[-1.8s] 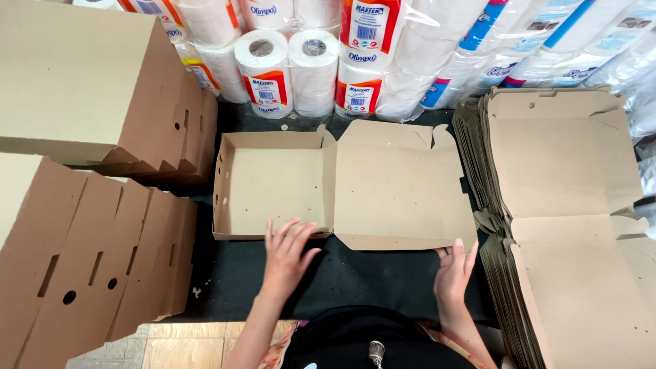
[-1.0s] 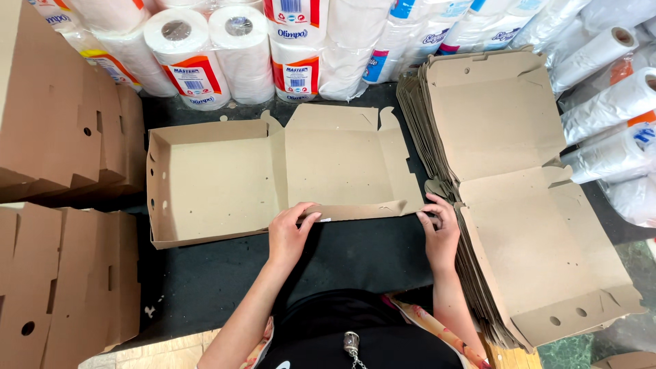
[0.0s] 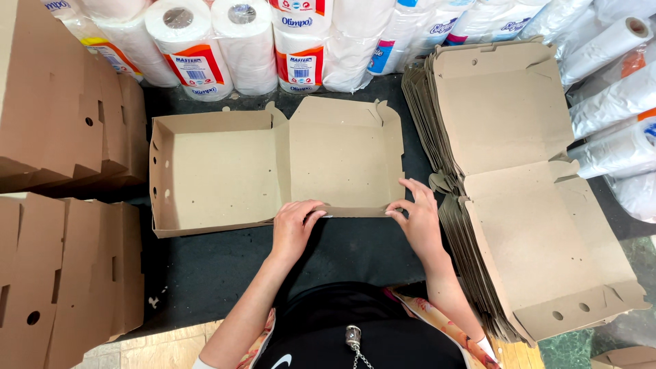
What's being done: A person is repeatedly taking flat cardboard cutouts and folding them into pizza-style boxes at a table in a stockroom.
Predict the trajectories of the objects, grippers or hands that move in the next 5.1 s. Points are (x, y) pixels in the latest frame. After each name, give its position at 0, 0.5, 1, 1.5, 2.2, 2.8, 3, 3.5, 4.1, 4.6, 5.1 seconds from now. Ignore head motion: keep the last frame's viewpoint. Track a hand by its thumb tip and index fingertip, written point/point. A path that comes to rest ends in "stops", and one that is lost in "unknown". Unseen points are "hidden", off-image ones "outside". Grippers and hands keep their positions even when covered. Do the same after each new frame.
brown cardboard pizza box: (282, 166) (284, 170) (301, 144) (321, 152) (252, 139) (258, 135) (254, 152) (256, 160) (263, 163) (268, 161) (272, 159)
left hand: (324, 213)/(323, 207) (322, 215)/(322, 212) (300, 169)/(290, 140) (287, 49)/(266, 52) (122, 63)/(106, 53) (154, 188)/(145, 175) (167, 206)/(164, 197) (249, 235)/(266, 220) (264, 225)/(264, 218) (282, 213)/(277, 213) (286, 208)/(283, 206)
right hand: (387, 213)/(391, 213) (423, 200)/(423, 190) (432, 158)/(437, 135) (459, 118)/(475, 76) (373, 234)/(361, 228) (322, 236)/(316, 222) (328, 217)/(324, 216) (331, 212)/(327, 213) (332, 211)/(327, 211) (328, 210)/(323, 211) (328, 208)/(321, 208)

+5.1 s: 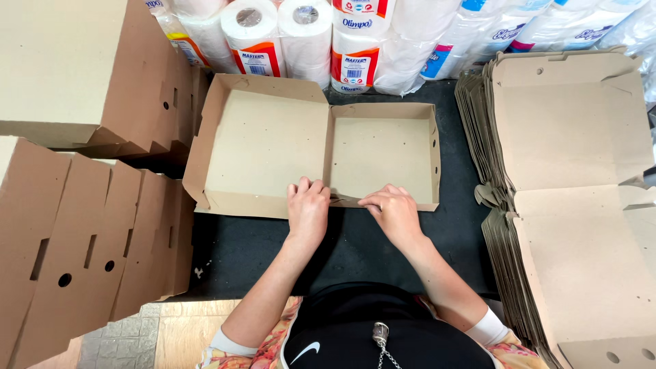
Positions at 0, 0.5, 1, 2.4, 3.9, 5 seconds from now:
brown cardboard pizza box: (320, 154) (401, 152) (403, 153) (404, 152) (408, 180) (369, 182)
left hand: (327, 203)/(325, 200) (321, 211)/(324, 204) (321, 211)/(322, 206) (288, 205)/(286, 206) (343, 171)/(356, 92) (316, 222)/(303, 196)
right hand: (368, 207)/(362, 206) (450, 198)/(444, 202) (374, 220)/(366, 219) (375, 207)/(368, 201) (440, 223)/(451, 201) (428, 215)/(428, 197)

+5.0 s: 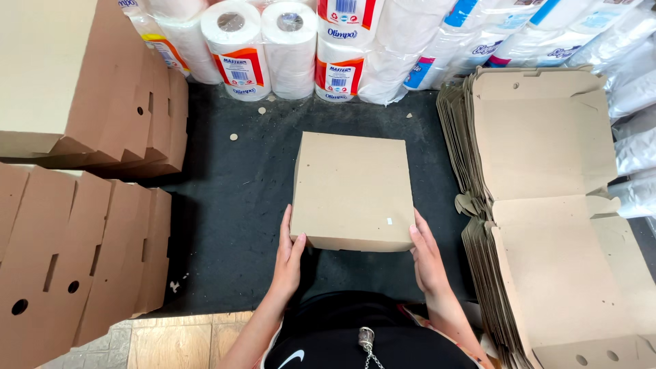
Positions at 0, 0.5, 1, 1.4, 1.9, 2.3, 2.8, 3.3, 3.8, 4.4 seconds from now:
brown cardboard pizza box: (354, 190) (352, 191) (352, 191) (352, 190) (300, 120) outside outside (17, 17) stops
brown cardboard box cutout: (554, 210) (554, 210) (554, 210) (554, 210) (554, 210) (554, 210) (554, 210) (554, 210) (554, 210) (566, 207)
left hand: (300, 234)/(287, 206) (299, 234)/(290, 209) (301, 234)/(290, 209) (305, 237)/(294, 211) (280, 271)/(249, 224) (193, 362)/(135, 349) outside outside/(166, 367) (308, 248)/(313, 231) (531, 318)/(552, 305)
right hand: (412, 226)/(412, 208) (404, 235)/(412, 213) (406, 239)/(411, 222) (399, 240)/(403, 227) (395, 147)/(390, 137) outside outside (186, 83)/(176, 68) (439, 231)/(435, 215) outside

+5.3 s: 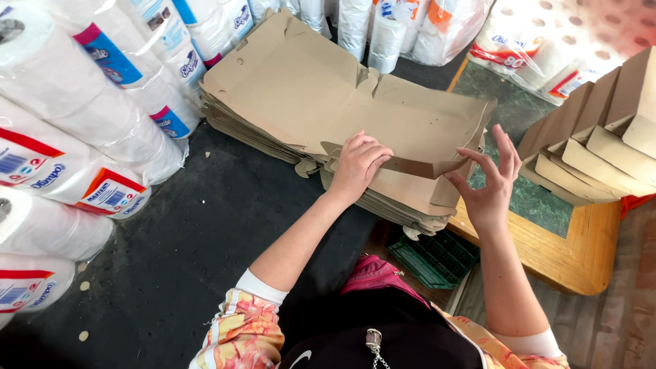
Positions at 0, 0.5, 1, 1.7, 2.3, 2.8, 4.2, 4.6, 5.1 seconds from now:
brown cardboard box cutout: (348, 113) (329, 115) (323, 128) (309, 145) (170, 215) (152, 217) stops
left hand: (391, 157)/(392, 156) (295, 133)/(262, 112) (234, 130)/(233, 126) (215, 140)/(208, 152) (51, 262)/(56, 269) (44, 265)/(45, 268) (271, 288)/(253, 268) stops
right hand: (445, 172)/(461, 149) (425, 224)/(434, 214) (395, 242)/(400, 236) (431, 217)/(435, 211) (278, 328)/(280, 322) (275, 313)/(256, 318) (304, 225)/(295, 232) (282, 239)/(278, 240) (275, 247)/(273, 250)

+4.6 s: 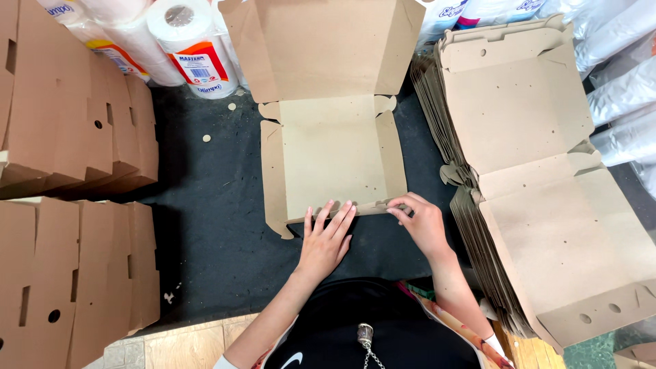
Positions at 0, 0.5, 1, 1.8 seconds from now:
left hand: (350, 234)/(356, 208) (348, 235)/(357, 209) (338, 243)/(341, 216) (270, 224)/(267, 224)
right hand: (391, 209)/(388, 208) (382, 211)/(379, 211) (374, 210)/(373, 203) (315, 219)/(322, 220)

